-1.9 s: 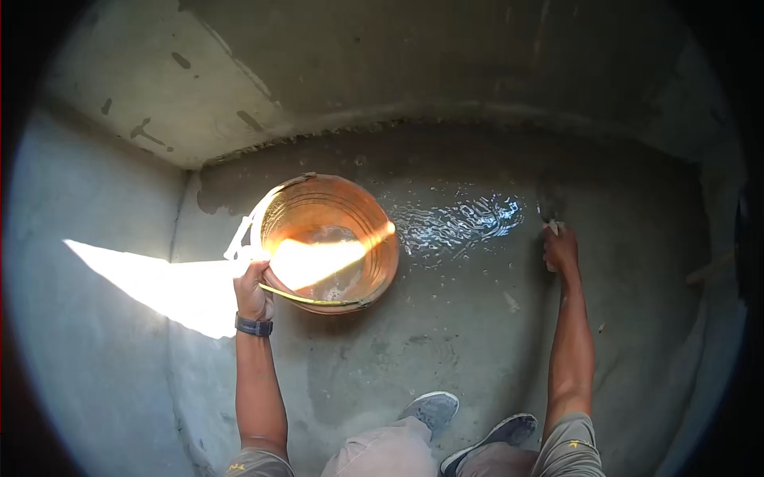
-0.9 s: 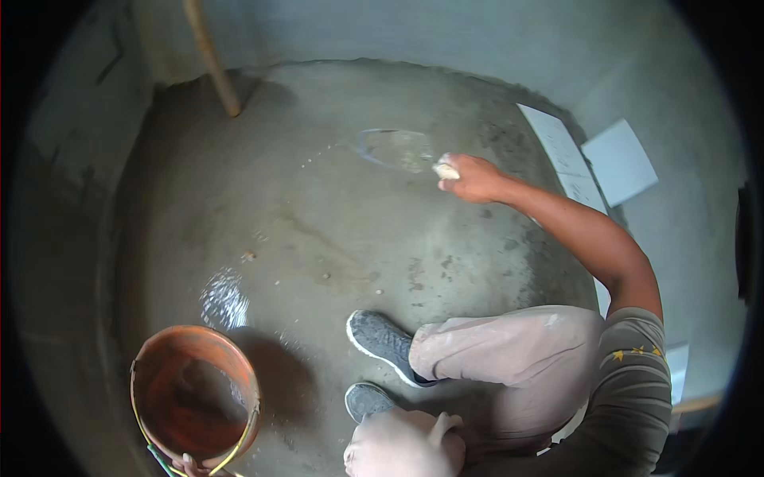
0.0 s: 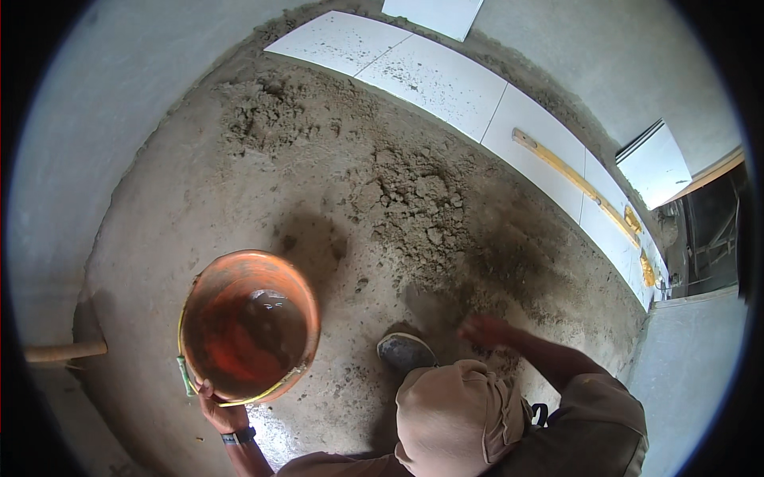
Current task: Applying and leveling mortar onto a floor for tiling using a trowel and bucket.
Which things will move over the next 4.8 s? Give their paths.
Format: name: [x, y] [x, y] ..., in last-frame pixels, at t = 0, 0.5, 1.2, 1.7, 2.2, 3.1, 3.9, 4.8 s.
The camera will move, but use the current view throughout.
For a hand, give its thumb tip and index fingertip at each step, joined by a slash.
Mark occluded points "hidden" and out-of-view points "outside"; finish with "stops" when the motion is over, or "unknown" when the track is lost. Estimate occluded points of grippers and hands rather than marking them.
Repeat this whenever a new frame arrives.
orange plastic bucket: [250, 327] [268, 296] [270, 273] [274, 269] [275, 271] [276, 273] [278, 268] [277, 266]
metal trowel with wooden handle: [439, 312] [430, 214] [502, 262] [453, 234] [431, 189] [475, 191] [442, 203] [338, 223]
left hand: [204, 385]/[203, 364] [218, 346]/[214, 343] [210, 311]/[209, 301] [217, 305]/[212, 291] [217, 312]/[215, 299] [227, 310]/[221, 302] [228, 302]/[222, 300] [231, 295]/[224, 294]
right hand: [459, 339]/[468, 333] [460, 244]/[465, 234] [486, 298]/[495, 292] [454, 264]/[466, 255] [439, 231]/[447, 216] [475, 224]/[472, 228] [437, 256]/[445, 250] [376, 282]/[377, 262]

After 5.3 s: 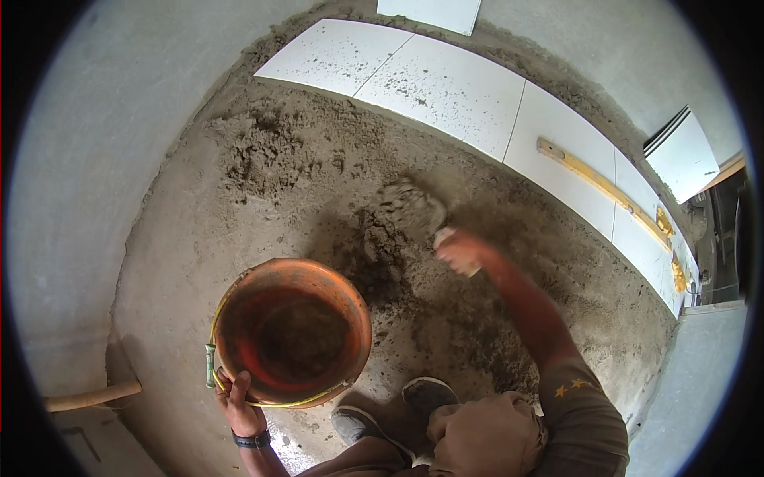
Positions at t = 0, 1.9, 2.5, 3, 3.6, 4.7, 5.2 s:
orange plastic bucket: [291, 333] [308, 347] [307, 356] [307, 356] [307, 356] hidden hidden
metal trowel with wooden handle: [426, 213] [581, 362] [523, 297] [526, 384] [600, 314] [664, 333] [675, 337]
left hand: [245, 376]/[238, 375] [209, 374]/[216, 370] [202, 374]/[209, 365] [192, 360]/[202, 362] [158, 322]/[155, 312] [511, 208]/[482, 202] [569, 208]/[542, 205]
right hand: [439, 253]/[439, 250] [561, 367]/[557, 367] [484, 334]/[497, 323] [487, 411]/[490, 411] [573, 349]/[577, 352] [652, 336]/[655, 341] [668, 341]/[664, 344]

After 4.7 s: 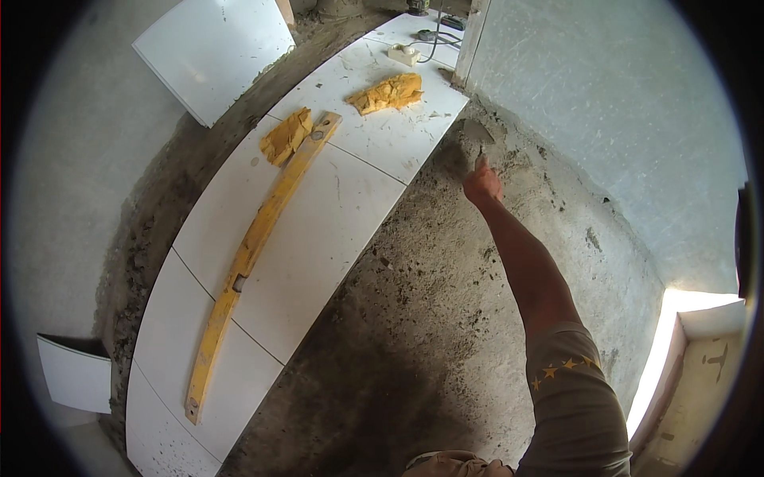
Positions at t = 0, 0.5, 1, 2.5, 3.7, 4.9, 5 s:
metal trowel with wooden handle: [477, 140] [493, 124] [484, 99] [479, 98] [479, 102] [474, 122] [475, 118]
left hand: outside outside [269, 378]/[275, 377] [300, 370]/[295, 363] [305, 386]/[297, 376] [312, 393]/[302, 380] [316, 393]/[305, 380]
right hand: [473, 173]/[484, 160] [496, 148]/[496, 152] [501, 116]/[504, 124] [495, 115]/[501, 123] [499, 121]/[499, 118] [501, 136]/[505, 140] [505, 133]/[512, 139]

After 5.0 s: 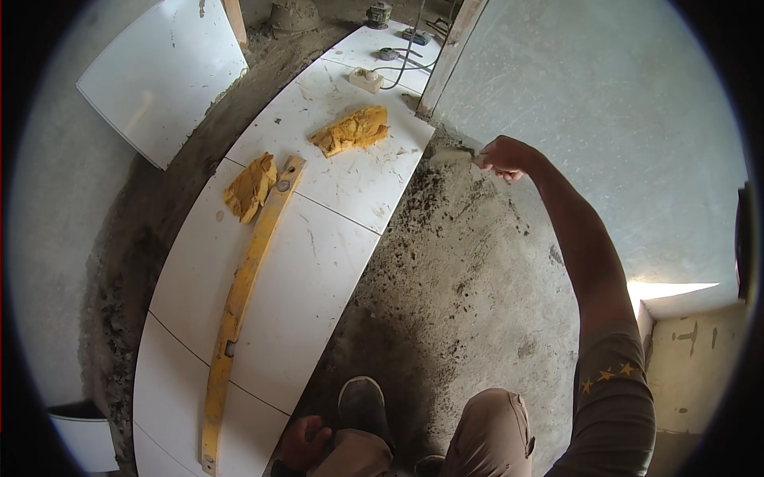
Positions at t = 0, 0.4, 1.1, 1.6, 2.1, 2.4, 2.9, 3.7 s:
metal trowel with wooden handle: [457, 154] [449, 141] [456, 143] [426, 211] [449, 216] [455, 195] [462, 245] [440, 279]
left hand: [331, 432]/[316, 420] [319, 434]/[305, 423] [331, 433]/[316, 420] [350, 426]/[335, 412] [344, 420]/[330, 406] [340, 434]/[325, 422] [338, 445]/[321, 433] outside
right hand: [487, 169]/[494, 176] [461, 164]/[466, 169] [474, 163]/[476, 165] [455, 251]/[451, 238] [473, 254]/[469, 234] [463, 221]/[463, 216] [486, 289]/[481, 277] [474, 312]/[475, 292]

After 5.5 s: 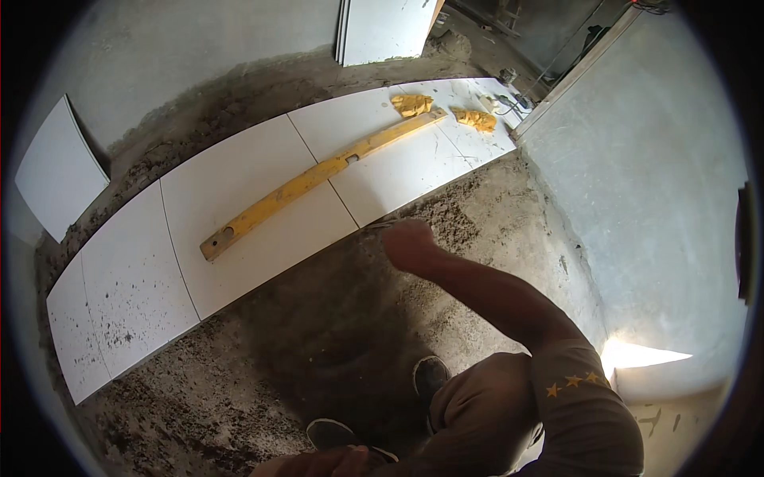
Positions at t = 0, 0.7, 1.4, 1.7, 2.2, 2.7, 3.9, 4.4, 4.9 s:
metal trowel with wooden handle: [380, 227] [509, 197] [425, 235] [430, 223] [485, 181] [454, 232] [414, 213] [381, 230] [287, 278]
left hand: outside/[331, 444] [335, 447]/[301, 415] [352, 421]/[309, 398] [360, 439]/[317, 411] [325, 433]/[285, 410] [344, 442]/[306, 417] outside outside outside
right hand: [395, 252]/[396, 246] [505, 220]/[507, 222] [435, 274]/[438, 258] [442, 265]/[447, 249] [486, 212]/[488, 205] [459, 275]/[460, 262] [447, 230]/[444, 214] [414, 247]/[408, 230] [330, 291]/[323, 271]

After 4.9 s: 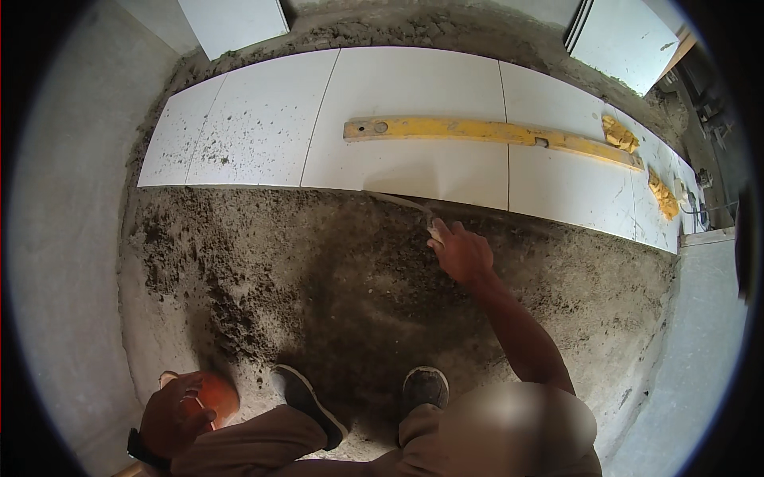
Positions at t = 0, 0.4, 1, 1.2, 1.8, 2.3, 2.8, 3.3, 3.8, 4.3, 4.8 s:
metal trowel with wooden handle: [408, 205] [500, 222] [454, 209] [394, 199] [414, 200] [292, 191] [290, 188] [223, 189] [277, 190] [221, 185] [197, 191]
left hand: [214, 421]/[194, 383] [198, 442]/[183, 417] [200, 442]/[186, 421] [199, 435]/[185, 415] [206, 449]/[194, 431] [204, 448]/[191, 428] [199, 438]/[189, 418] [216, 460]/[205, 441] [216, 446]/[204, 423] [212, 456]/[203, 436] [207, 457]/[202, 441]
right hand: [438, 246]/[446, 224] [518, 265]/[523, 244] [485, 251]/[490, 228] [427, 241]/[432, 217] [443, 242]/[448, 220] [325, 228]/[327, 203] [320, 223]/[318, 199] [249, 218]/[247, 199] [302, 222]/[302, 200] [246, 209]/[249, 194] [217, 211]/[218, 199]

